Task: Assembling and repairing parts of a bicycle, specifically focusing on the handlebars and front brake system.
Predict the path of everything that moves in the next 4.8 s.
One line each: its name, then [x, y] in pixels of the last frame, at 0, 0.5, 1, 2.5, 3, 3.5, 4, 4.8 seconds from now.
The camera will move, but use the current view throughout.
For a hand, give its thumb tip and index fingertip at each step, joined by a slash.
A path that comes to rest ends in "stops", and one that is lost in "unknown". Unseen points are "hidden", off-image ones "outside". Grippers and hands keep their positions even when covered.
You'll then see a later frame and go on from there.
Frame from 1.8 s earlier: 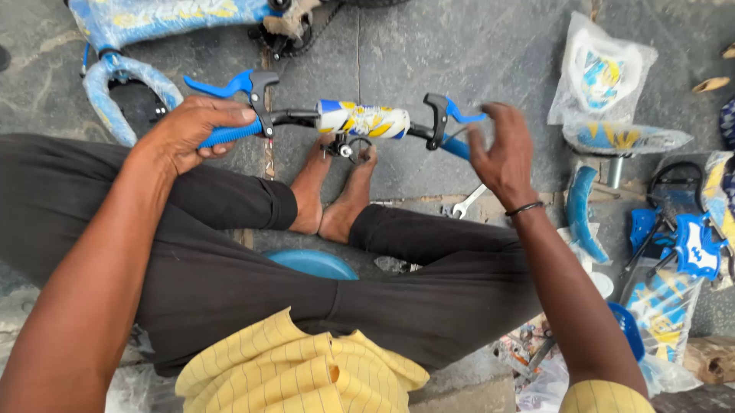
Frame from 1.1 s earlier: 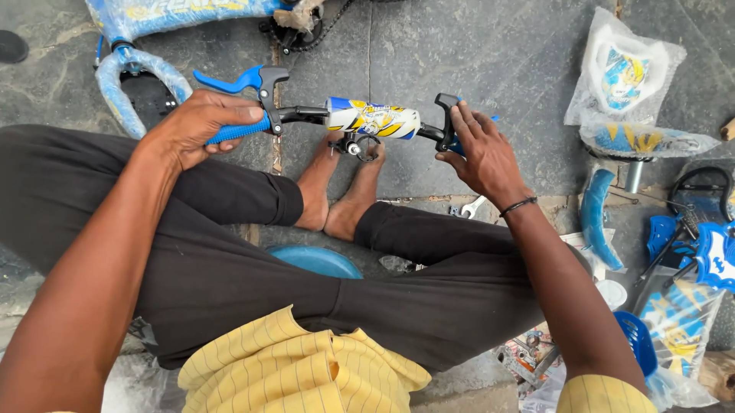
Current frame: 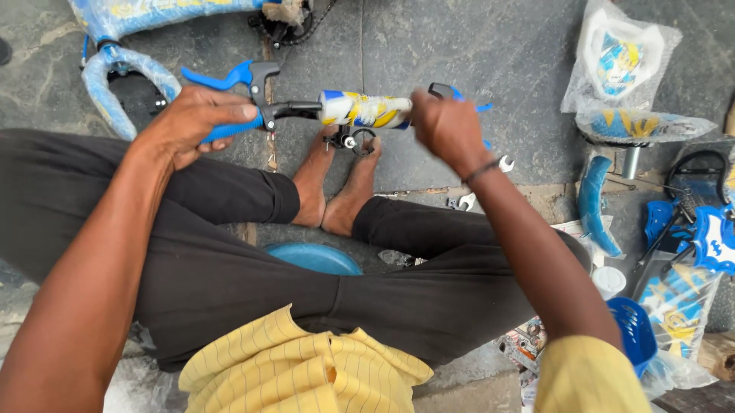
right hand: [412, 112]/[425, 112] [420, 186]/[428, 181] [462, 128]/[470, 128] [432, 193]/[441, 187] [440, 109]/[456, 136] [459, 147]/[448, 133] [442, 137]/[441, 159] [458, 147]/[454, 143]

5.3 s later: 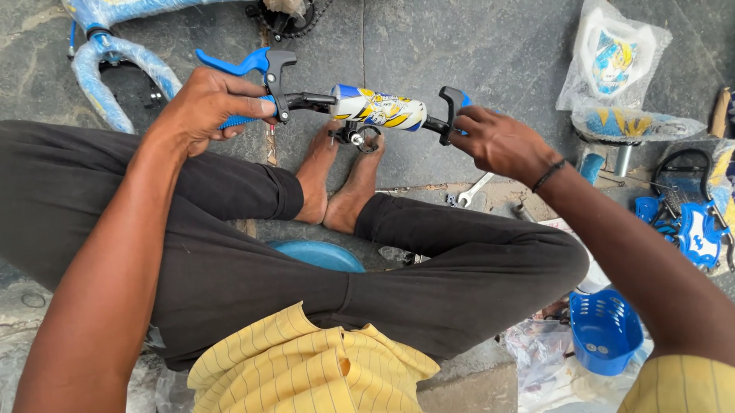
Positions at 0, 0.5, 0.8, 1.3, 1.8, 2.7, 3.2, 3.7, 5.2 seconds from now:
handlebar with blue grips and brake levers: [378, 108] [379, 108] [379, 110] [369, 95] [479, 107] [545, 275] stops
blue bicycle frame with fork and rear wheel: [132, 8] [132, 8] [132, 8] [132, 8] [132, 8] [132, 8] [132, 8] outside outside
black brake caliper with blue cable: hidden hidden hidden hidden hidden hidden hidden [124, 62] [327, 110]
left hand: [272, 108]/[274, 104] [271, 110]/[274, 104] [272, 108]/[276, 102] [297, 113]/[275, 130] [513, 108]/[493, 98] [501, 196]/[501, 175] [234, 70]/[242, 28] [52, 40]/outside [297, 90]/[288, 90]
right hand: [472, 137]/[452, 135] [474, 137]/[450, 130] [453, 146]/[461, 141] [569, 147]/[572, 152] [589, 361]/[581, 362] [468, 304]/[463, 301] [473, 188]/[482, 197] [442, 125]/[449, 122] outside/[383, 2]

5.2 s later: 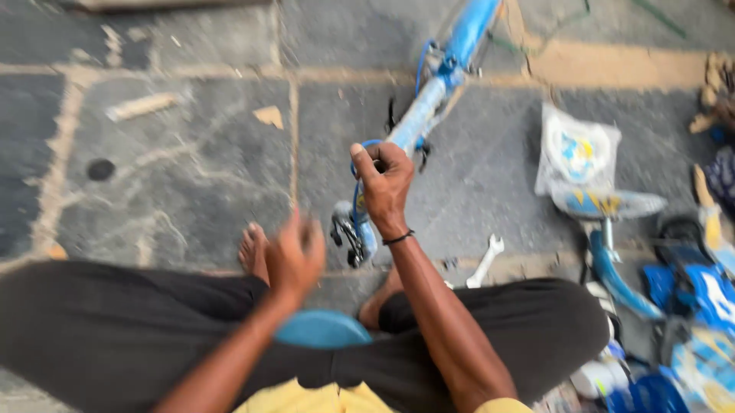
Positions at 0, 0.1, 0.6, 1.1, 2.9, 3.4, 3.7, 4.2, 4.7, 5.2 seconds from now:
blue bicycle frame with fork and rear wheel: [419, 115] [415, 138] [400, 178] [396, 203] [315, 187] [313, 195] [311, 200] [307, 211] [323, 205] [334, 202]
black brake caliper with blue cable: [348, 235] [348, 250] [345, 273] [333, 273] hidden hidden hidden [264, 279] [323, 271] [336, 269]
small silver wrench: [498, 324] [498, 324] [498, 324] [498, 324] [498, 324] [498, 324] [498, 324] [448, 299] [399, 274] [352, 250]
left hand: [320, 230]/[315, 231] [326, 183]/[323, 186] [411, 182]/[405, 182] [409, 195]/[398, 180] [299, 229]/[309, 234] unknown
right hand: [356, 149]/[363, 171] [355, 185]/[365, 204] [344, 228]/[366, 221] [337, 261]/[360, 248] [323, 264]/[350, 227] [564, 403]/[571, 398] [451, 371]/[454, 371] [467, 312]/[463, 302] [585, 271]/[573, 263] [365, 257]/[353, 253]

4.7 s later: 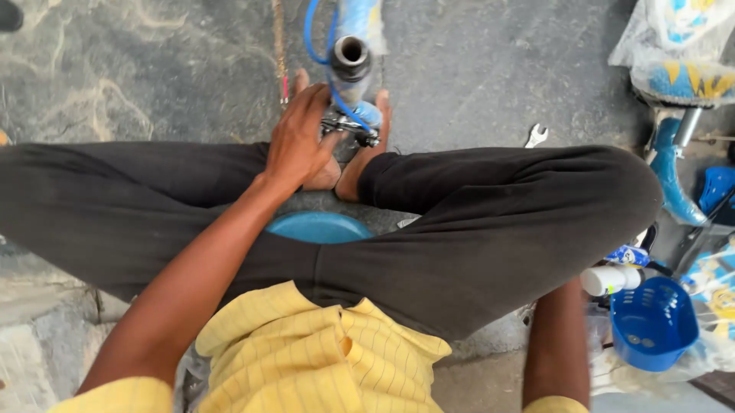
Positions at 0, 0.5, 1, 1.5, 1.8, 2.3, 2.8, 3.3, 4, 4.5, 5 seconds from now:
blue bicycle frame with fork and rear wheel: [358, 23] [360, 26] [365, 22] outside outside outside outside outside outside [374, 9] [370, 7]
black brake caliper with blue cable: [350, 127] [349, 131] [354, 135] [352, 147] [351, 147] [339, 149] [328, 153] [340, 149] [341, 148] [358, 156] [352, 158]
small silver wrench: [450, 137] [392, 97] [387, 109] [381, 113] [377, 115] [376, 114] [374, 113] [373, 111] hidden hidden [420, 150]
left hand: [338, 135]/[326, 86] [349, 137]/[337, 86] [348, 144]/[342, 94] [352, 153]/[345, 102] [348, 155]/[340, 107] [343, 159]/[330, 92] [295, 97]/[309, 97] [336, 102]/[331, 94] [302, 91]/[300, 77] [331, 86]/[341, 77] [308, 82]/[314, 76]
right hand: [687, 164]/[674, 153] [411, 106]/[395, 99] [400, 113]/[395, 112] [391, 115]/[393, 115] [401, 126]/[374, 114] [373, 132]/[349, 118] [377, 101]/[382, 93] [410, 131]/[407, 125] [398, 96]/[404, 93] [384, 100]/[386, 102] [360, 100]/[357, 103]

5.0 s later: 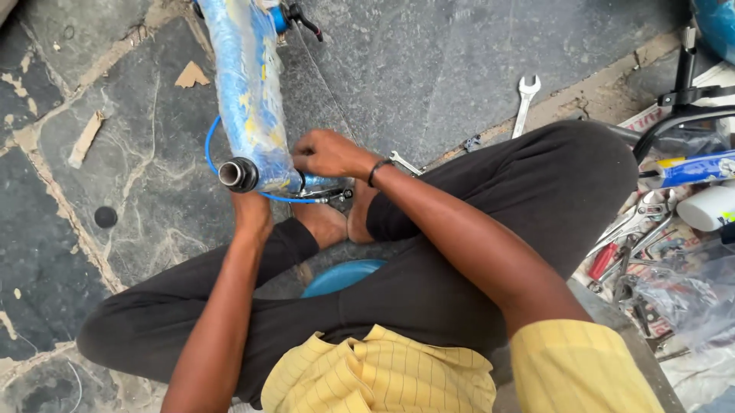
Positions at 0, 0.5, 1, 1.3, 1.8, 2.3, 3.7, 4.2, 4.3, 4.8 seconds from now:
black brake caliper with blue cable: [323, 196] [324, 202] [317, 200] [319, 204] [326, 235] stops
left hand: [255, 160]/[261, 152] [288, 208]/[309, 202] [293, 202]/[297, 193] [289, 203]/[301, 196] [301, 208]/[315, 214] [305, 202]/[324, 212] stops
right hand: [294, 153]/[299, 154] [296, 162]/[299, 170] [296, 170]/[299, 171] [295, 165]/[292, 166] [335, 197]/[333, 190] [333, 192]/[327, 184] [330, 193]/[344, 204] [342, 178]/[343, 178] [340, 177]/[341, 179] [339, 190]/[335, 184]

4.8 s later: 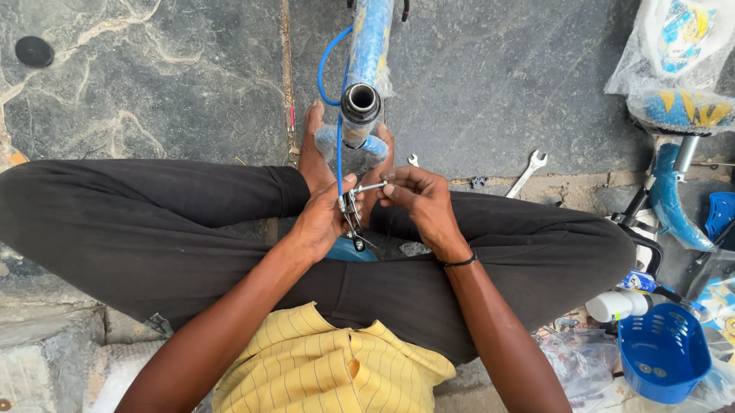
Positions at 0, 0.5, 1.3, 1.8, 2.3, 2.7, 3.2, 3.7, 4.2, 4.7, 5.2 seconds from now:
black brake caliper with blue cable: [353, 216] [354, 215] [351, 215] [349, 209] [246, 86] [256, 136] [279, 237] [280, 234] [264, 246] [285, 240] [262, 234]
small silver wrench: [413, 162] [413, 162] [413, 162] [413, 162] [413, 162] [413, 162] [413, 162] [397, 178] [371, 204] [322, 252] [299, 256]
left hand: [350, 177]/[357, 191] [353, 177]/[359, 193] [349, 175]/[356, 192] [344, 175]/[353, 189] [249, 53]/[255, 71] [265, 113]/[263, 117] [270, 240]/[254, 222] [271, 249]/[292, 205] [262, 261]/[308, 230] [266, 239]/[318, 223] [240, 231]/[295, 211]
right hand: [389, 185]/[384, 176] [384, 179]/[381, 184] [397, 188]/[387, 163] [394, 196]/[382, 173] [392, 189]/[395, 181] [504, 153]/[506, 139] [546, 151]/[552, 149] [494, 138]/[503, 132] [700, 226]/[687, 214] [344, 257]/[337, 265] [332, 245]/[325, 255]

